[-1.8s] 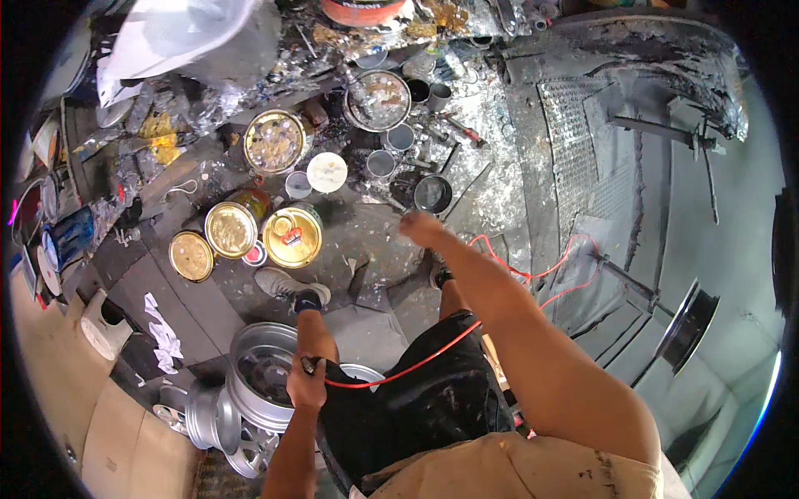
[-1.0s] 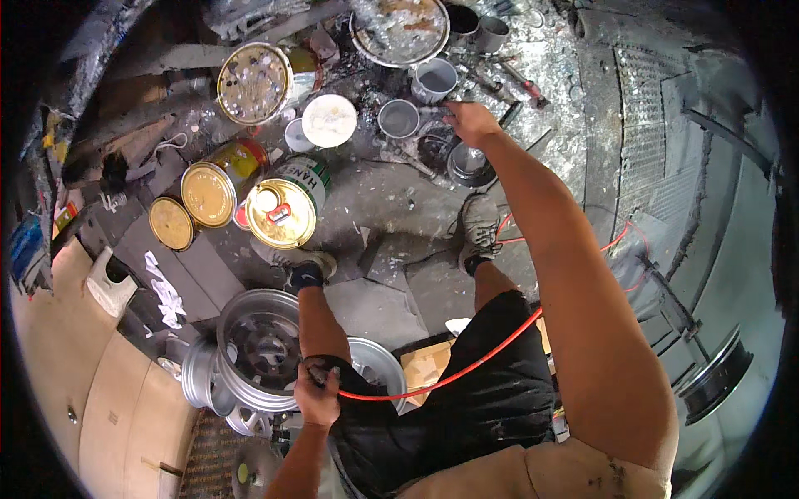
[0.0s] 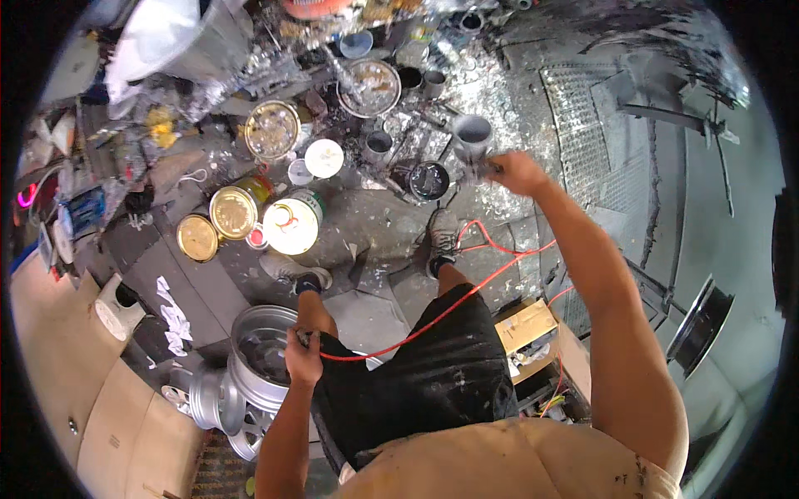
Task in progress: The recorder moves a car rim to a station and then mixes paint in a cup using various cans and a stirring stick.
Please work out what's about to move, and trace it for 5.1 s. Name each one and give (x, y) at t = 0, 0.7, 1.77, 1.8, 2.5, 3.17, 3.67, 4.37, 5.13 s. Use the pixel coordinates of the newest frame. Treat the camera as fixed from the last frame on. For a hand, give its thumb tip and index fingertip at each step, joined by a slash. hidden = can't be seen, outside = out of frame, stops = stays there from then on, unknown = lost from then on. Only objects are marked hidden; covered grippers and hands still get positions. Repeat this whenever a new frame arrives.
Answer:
spray gun with gray cup: (472, 147) (644, 290) hidden hidden hidden hidden hidden hidden hidden
red air hose: (447, 312) (559, 332) (578, 409) (586, 400) (694, 288) (655, 134) (655, 86) stops
left hand: (315, 335)/(302, 326) (608, 341)/(608, 323) (632, 438)/(622, 437) (635, 433)/(622, 430) (628, 261)/(614, 229) (421, 353)/(410, 347) outside unknown
right hand: (489, 177)/(488, 167) (618, 301)/(616, 296) unknown

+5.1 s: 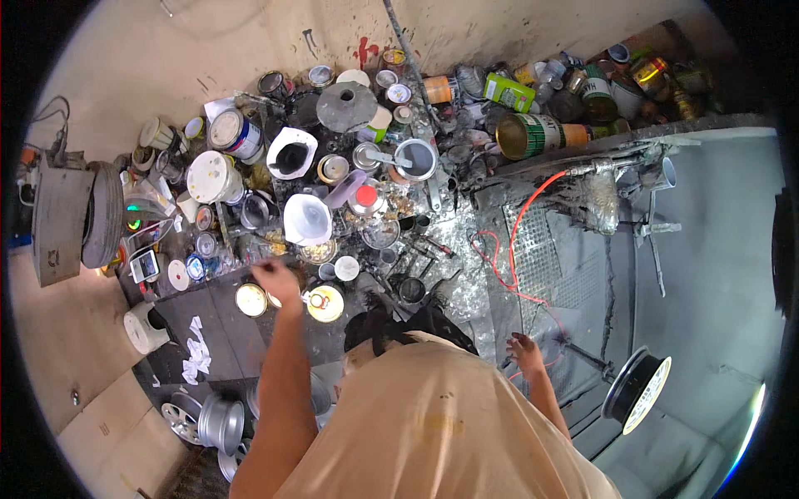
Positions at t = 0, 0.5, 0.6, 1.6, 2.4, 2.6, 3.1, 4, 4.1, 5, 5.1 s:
small can of gray paint: (415, 160) (408, 163) (420, 156) (444, 341) (355, 414) (338, 408) (302, 404) (221, 403) (218, 401) (339, 392) (360, 394)
flat stirring stick: (388, 158) (384, 163) (398, 152) (496, 382) (370, 462) (353, 463) (288, 424) (190, 384) (192, 384) (360, 403) (381, 407)
left hand: (273, 257)/(268, 259) (433, 180)/(393, 160) (446, 172)/(408, 152) (478, 373)/(434, 368) (363, 450)/(319, 446) (349, 444)/(303, 440) (316, 440)/(265, 429) (220, 425)/(191, 415) (218, 421)/(187, 409) (337, 439)/(303, 393) (362, 445)/(327, 400)
right hand: (511, 340)/(512, 335) (504, 390)/(505, 379) (522, 389)/(525, 385) (495, 399)/(491, 388) (365, 470)/(361, 467) (346, 471)/(340, 469) (301, 436)/(282, 432) (71, 359)/(65, 346) (126, 355)/(126, 343) (330, 435)/(329, 397) (353, 438)/(354, 392)

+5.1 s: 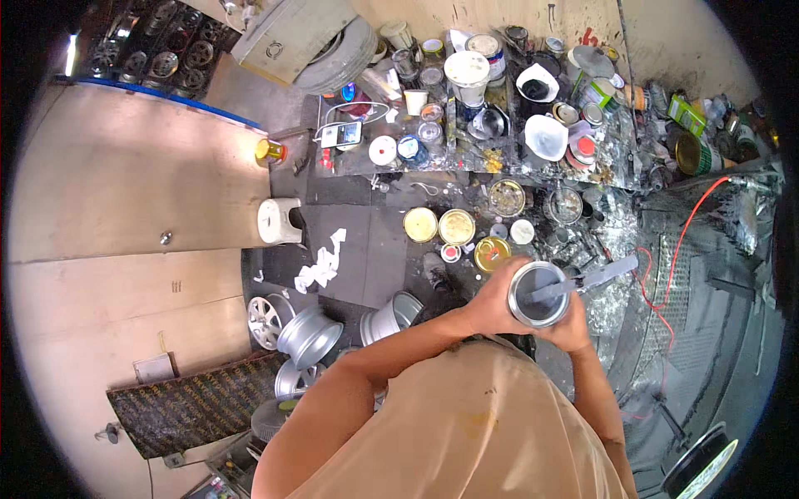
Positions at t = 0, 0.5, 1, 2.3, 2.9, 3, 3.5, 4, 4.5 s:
small can of gray paint: (539, 294) (538, 308) (406, 268) (356, 258) (435, 283) (439, 288) (441, 274) (474, 255) (486, 273)
flat stirring stick: (587, 279) (588, 282) (450, 202) (357, 222) (431, 264) (436, 270) (442, 251) (503, 237) (511, 246)
large green and white can with gold top: (492, 253) (492, 253) (492, 253) (492, 253) (485, 248) (486, 248) (492, 259) (516, 286) (517, 316)
left hand: (539, 333)/(535, 260) (532, 335)/(538, 278) (422, 301)/(395, 241) (369, 280)/(341, 242) (443, 304)/(422, 267) (448, 309)/(428, 273) (452, 296)/(429, 257) (476, 270)/(475, 238) (495, 298)/(501, 266)
right hand: (527, 327)/(550, 275) (579, 290)/(576, 278) (462, 168)/(461, 173) (438, 201)/(449, 202) (485, 255)/(488, 246) (486, 250)/(488, 240) (485, 263)/(490, 264) (502, 281)/(511, 275) (503, 294)/(515, 286)

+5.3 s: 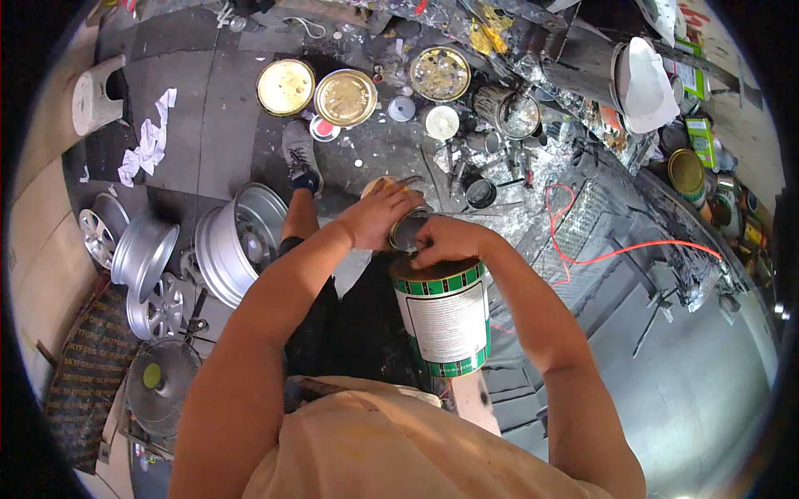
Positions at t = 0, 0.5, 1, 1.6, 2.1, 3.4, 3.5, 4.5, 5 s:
small can of gray paint: (402, 223) (402, 225) (400, 227) (395, 225) (392, 227) (389, 239) (389, 238) (370, 214) (237, 168)
flat stirring stick: (468, 212) (465, 210) (462, 215) (464, 215) hidden hidden hidden (415, 197) (269, 119)
large green and white can with gold top: (442, 312) (442, 311) (438, 311) (436, 310) (436, 310) (434, 313) (434, 313) (424, 298) (366, 176)
left hand: (396, 247)/(425, 201) (395, 248)/(418, 198) (389, 247)/(419, 204) (382, 247)/(414, 202) (382, 249)/(411, 205) (378, 258)/(410, 219) (377, 256)/(410, 216) (357, 235)/(381, 183) (249, 193)/(228, 136)
right hand: (417, 269)/(432, 258) (415, 265)/(432, 258) (411, 263)/(426, 257) (408, 257)/(423, 253) (405, 254)/(419, 253) (403, 258)/(414, 257) (401, 257)/(413, 256) (382, 261)/(397, 247) (373, 215)/(359, 195)

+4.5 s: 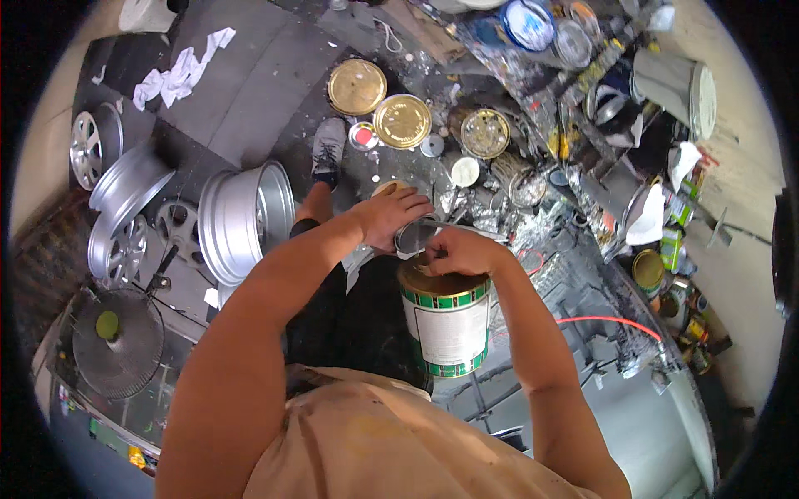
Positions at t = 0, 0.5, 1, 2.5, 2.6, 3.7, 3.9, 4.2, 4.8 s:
small can of gray paint: (412, 231) (340, 147) (309, 163) (498, 406) (500, 405) (526, 427) (541, 424) (566, 409) (609, 391)
flat stirring stick: (456, 230) (401, 123) (368, 129) (502, 450) (505, 444) (533, 452) (547, 451) (573, 432) (615, 412)
large green and white can with gold top: (446, 314) (425, 199) (407, 115) (438, 140) stops
left hand: (391, 245)/(432, 209) (337, 175)/(347, 114) (303, 200)/(311, 126) (472, 414)/(521, 395) (472, 413)/(523, 394) (509, 434)/(544, 418) (525, 430)/(557, 417) (552, 415)/(581, 402) (598, 395)/(622, 383)
right hand: (430, 275)/(440, 267) (434, 236)/(423, 215) (397, 164)/(397, 132) (504, 451)/(510, 442) (504, 447)/(510, 438) (533, 454)/(534, 448) (549, 452)/(550, 446) (575, 432)/(574, 428) (615, 413)/(616, 407)

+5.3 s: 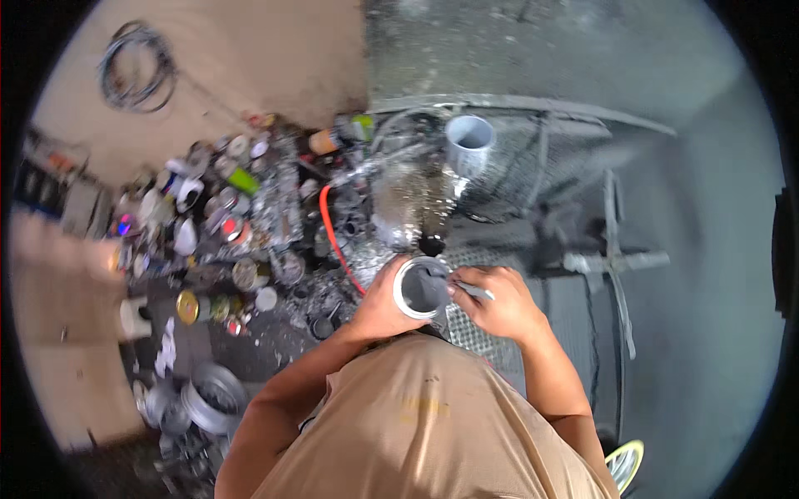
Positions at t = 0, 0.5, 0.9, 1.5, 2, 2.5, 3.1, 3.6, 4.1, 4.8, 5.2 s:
spray gun with gray cup: (462, 147) (462, 147) (477, 162) (486, 152) (497, 217) (429, 291) (412, 293) (360, 284) (388, 307) (465, 351) (440, 334)
red air hose: (335, 243) (335, 243) (335, 243) (340, 255) (391, 321) (448, 342) (503, 360) (494, 364) (458, 343) (418, 319) (403, 319)
small can of gray paint: (423, 288) (394, 310) (311, 319) (280, 308) (289, 289) (370, 250) (365, 246) (315, 247) (300, 265) (256, 197) (258, 198)
flat stirring stick: (464, 286) (329, 288) (266, 303) (245, 285) (236, 259) (341, 194) (430, 241) (352, 220) (270, 250) (236, 206) (239, 208)
left hand: (433, 320)/(415, 257) (415, 344)/(360, 294) (336, 346)/(289, 304) (294, 338)/(261, 292) (303, 323)/(261, 268) (360, 289)/(365, 222) (362, 290)/(410, 252) (312, 285)/(336, 241) (312, 282)/(286, 255) (275, 201)/(250, 199) (237, 229)/(223, 223)
right hand: (452, 292)/(454, 282) (382, 251)/(377, 232) (427, 152)/(442, 152) (437, 136)/(453, 161) (459, 258)/(457, 238) (431, 332)/(427, 298) (407, 335)/(406, 303) (368, 328)/(364, 298) (382, 343)/(386, 322) (447, 387)/(459, 365) (423, 367)/(427, 352)

